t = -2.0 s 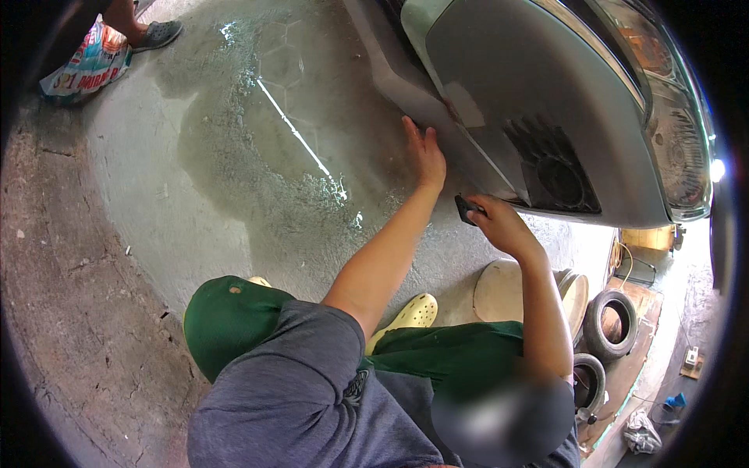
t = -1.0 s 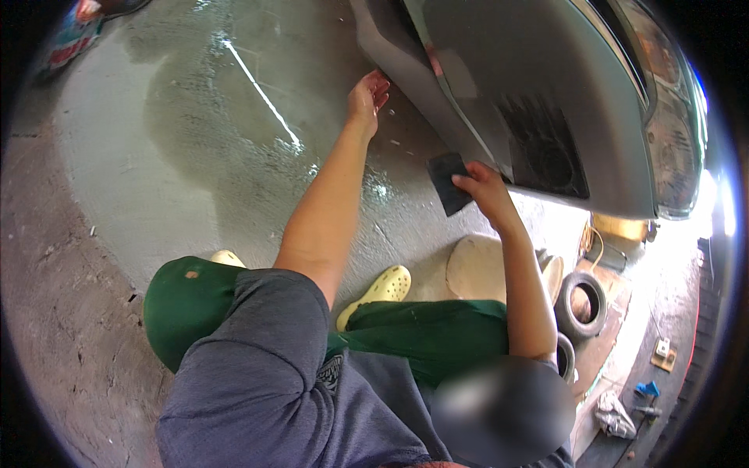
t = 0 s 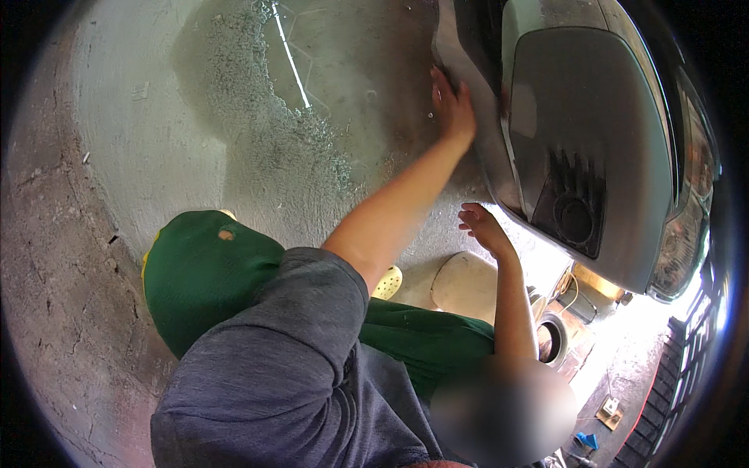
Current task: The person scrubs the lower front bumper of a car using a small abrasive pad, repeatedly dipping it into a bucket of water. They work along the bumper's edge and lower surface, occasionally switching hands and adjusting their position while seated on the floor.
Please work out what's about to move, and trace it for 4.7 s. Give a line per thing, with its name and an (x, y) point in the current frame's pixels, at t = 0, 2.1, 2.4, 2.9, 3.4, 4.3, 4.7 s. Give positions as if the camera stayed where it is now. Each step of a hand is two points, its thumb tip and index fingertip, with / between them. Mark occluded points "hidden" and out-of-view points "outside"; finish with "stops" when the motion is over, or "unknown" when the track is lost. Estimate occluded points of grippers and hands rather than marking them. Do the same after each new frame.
left hand: (466, 88)/(437, 73) (461, 52)/(437, 42) (460, 38)/(436, 29) (467, 54)/(442, 34) (462, 20)/(453, 21) (487, 114)/(456, 102) (483, 94)/(452, 82)
right hand: (462, 215)/(462, 210) (470, 235)/(466, 228) (469, 228)/(465, 222) (466, 230)/(464, 224) (464, 221)/(459, 211) (465, 225)/(461, 216) (468, 236)/(463, 226)

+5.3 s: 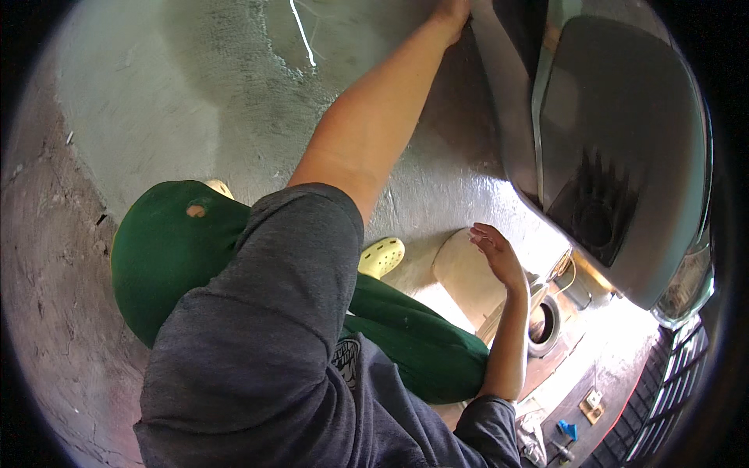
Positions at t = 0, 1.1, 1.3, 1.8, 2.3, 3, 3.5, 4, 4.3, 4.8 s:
small black sandpaper piece: hidden hidden (508, 171) (515, 219) (511, 230) (507, 228) (511, 227) (546, 296) (554, 342) (519, 309)
left hand: outside (497, 70)/(477, 55) (513, 169)/(507, 167) (450, 42)/(446, 39) outside (444, 17)/(453, 20) (423, 22)/(453, 31) (453, 54)/(471, 66) (507, 66)/(477, 29) (534, 76)/(530, 38)
right hand: (477, 238)/(474, 226) (492, 237)/(491, 222) (495, 223)/(512, 201) (493, 216)/(499, 218) (485, 222)/(490, 218) (480, 219)/(485, 214) (475, 211)/(478, 209) (506, 286)/(512, 277) (526, 327)/(532, 324) (494, 287)/(495, 284)

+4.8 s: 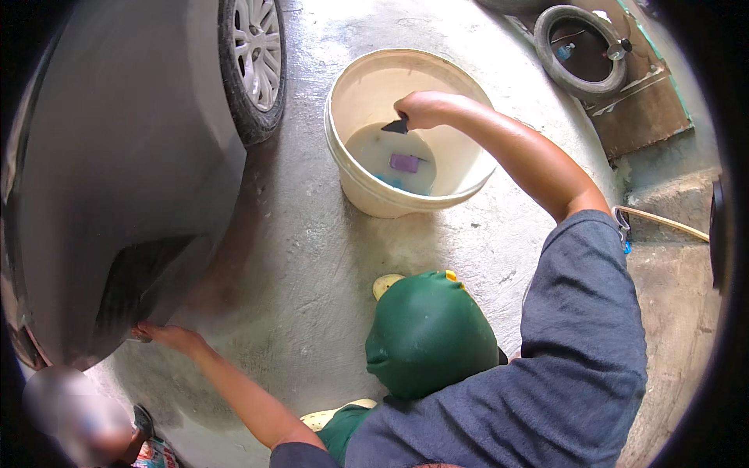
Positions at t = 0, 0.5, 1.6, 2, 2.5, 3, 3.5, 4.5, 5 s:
small black sandpaper piece: (397, 124) (365, 155) (365, 155) (365, 155) hidden hidden hidden hidden hidden
black sandpaper piece with torn edge: hidden hidden (397, 120) (382, 137) hidden hidden hidden hidden (381, 135)
blue cloth: (392, 183) (392, 183) (392, 183) (392, 183) (392, 183) (392, 166) (382, 171) stops
left hand: (139, 324)/(128, 318) (154, 327)/(142, 325) (144, 321)/(129, 319) (146, 324)/(133, 322) (143, 329)/(130, 331) (157, 308)/(144, 316) (242, 253)/(209, 246) (230, 278)/(207, 271) (291, 201)/(275, 174)
right hand: (409, 126)/(407, 121) (378, 159)/(368, 153) (393, 121)/(374, 111) (392, 131)/(377, 129) (411, 194)/(403, 187) (426, 135)/(417, 137) (371, 148)/(366, 146) (392, 181)/(388, 179) (371, 143)/(354, 138)

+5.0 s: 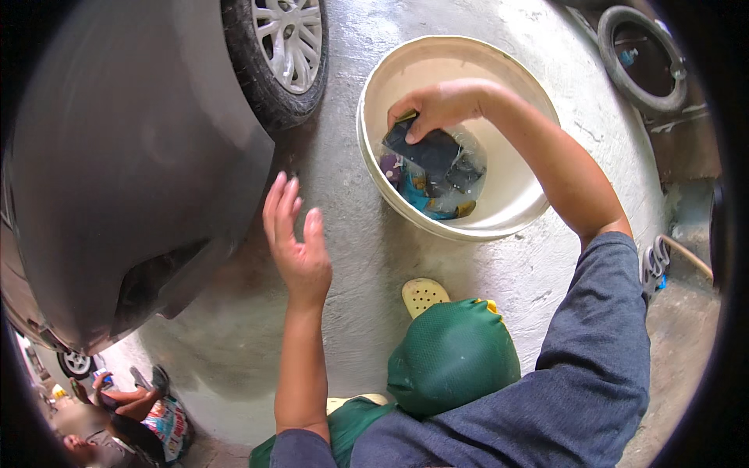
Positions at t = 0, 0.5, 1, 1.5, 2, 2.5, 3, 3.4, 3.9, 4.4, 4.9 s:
black sandpaper piece with torn edge: (421, 145) (420, 124) (419, 133) stops
long black sandpaper sheet: hidden hidden hidden (474, 187) (413, 130) (401, 97) (381, 68) (354, 62) (354, 77) (334, 79) (286, 178)
purple sanding block: (390, 167) (390, 167) (390, 167) (390, 167) (390, 167) (390, 167) (390, 167) (390, 167) (390, 167) (390, 167) (407, 126)
left hand: (313, 211)/(294, 181) (392, 108)/(384, 63) (405, 107)/(405, 71) (411, 106)/(410, 75) (399, 98)/(375, 74) (365, 87)/(356, 97) (337, 110)/(313, 64) (330, 78)/(335, 84) (316, 90)/(325, 86) (340, 72)/(330, 66) (247, 196)/(282, 160)
right hand: (411, 145)/(392, 136) (403, 119)/(400, 115) (451, 198)/(444, 188) (457, 195)/(445, 190) (402, 136)/(401, 132) (408, 98)/(394, 100) (406, 64)/(380, 64) (381, 29)/(361, 58) (383, 52)/(388, 54) (370, 68)/(333, 75) (392, 160)/(403, 161)

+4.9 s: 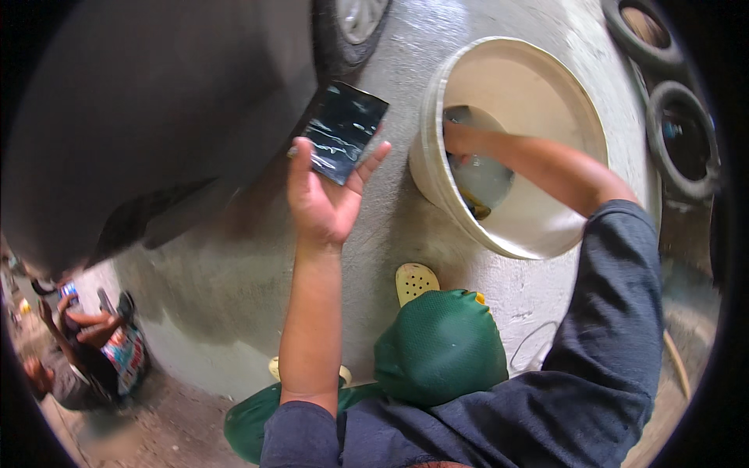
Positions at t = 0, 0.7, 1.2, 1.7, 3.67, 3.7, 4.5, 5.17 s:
long black sandpaper sheet: (341, 131) (342, 165) (319, 178) (290, 183) (136, 227) (138, 223) (156, 225) (140, 230)
purple sanding block: (480, 111) (513, 73) (284, 200) (255, 227) hidden hidden hidden hidden
left hand: (291, 138)/(339, 109) (319, 167)/(343, 152) (292, 186)/(320, 159) (274, 205)/(293, 174) (144, 212)/(137, 223) (138, 212)/(132, 223) (158, 212)/(147, 228) (142, 217)/(136, 227)
right hand: (430, 142)/(439, 146) (533, 69)/(526, 53) (333, 171)/(336, 137) (302, 190)/(304, 153) (440, 124)/(435, 93) (442, 125)/(439, 95) (425, 118)/(427, 93) (428, 129)/(431, 107)

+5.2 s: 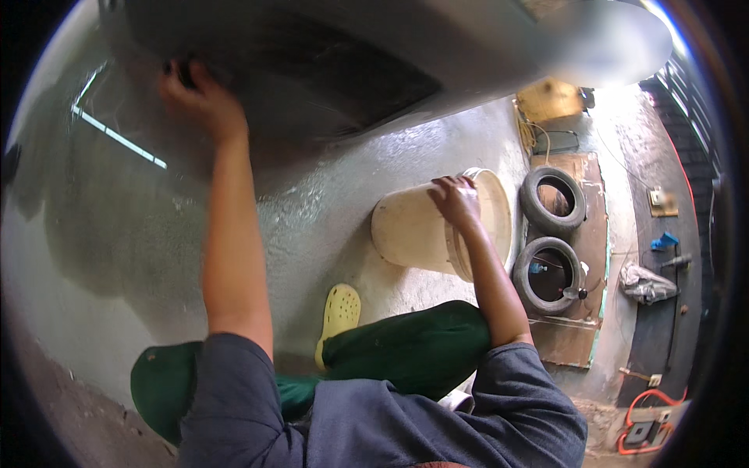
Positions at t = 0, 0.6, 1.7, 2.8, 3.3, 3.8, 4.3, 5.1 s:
long black sandpaper sheet: (185, 74) (186, 74) hidden (387, 175) (487, 206) (443, 170) (306, 85) (234, 64)
purple sanding block: hidden hidden hidden (387, 175) (487, 206) hidden hidden hidden
left hand: (207, 66)/(183, 67) (211, 71)/(187, 69) (191, 50)/(177, 53) (393, 169)/(381, 174) (300, 155)/(292, 146) (196, 40)/(159, 53) (217, 97)/(223, 82) (220, 116)/(251, 83)
right hand: (429, 189)/(433, 179) (433, 188)/(439, 177) (442, 185)/(445, 180) (408, 193)/(402, 160) (490, 212)/(490, 208) (438, 225)/(435, 222) (337, 111)/(292, 92) (253, 84)/(228, 85)

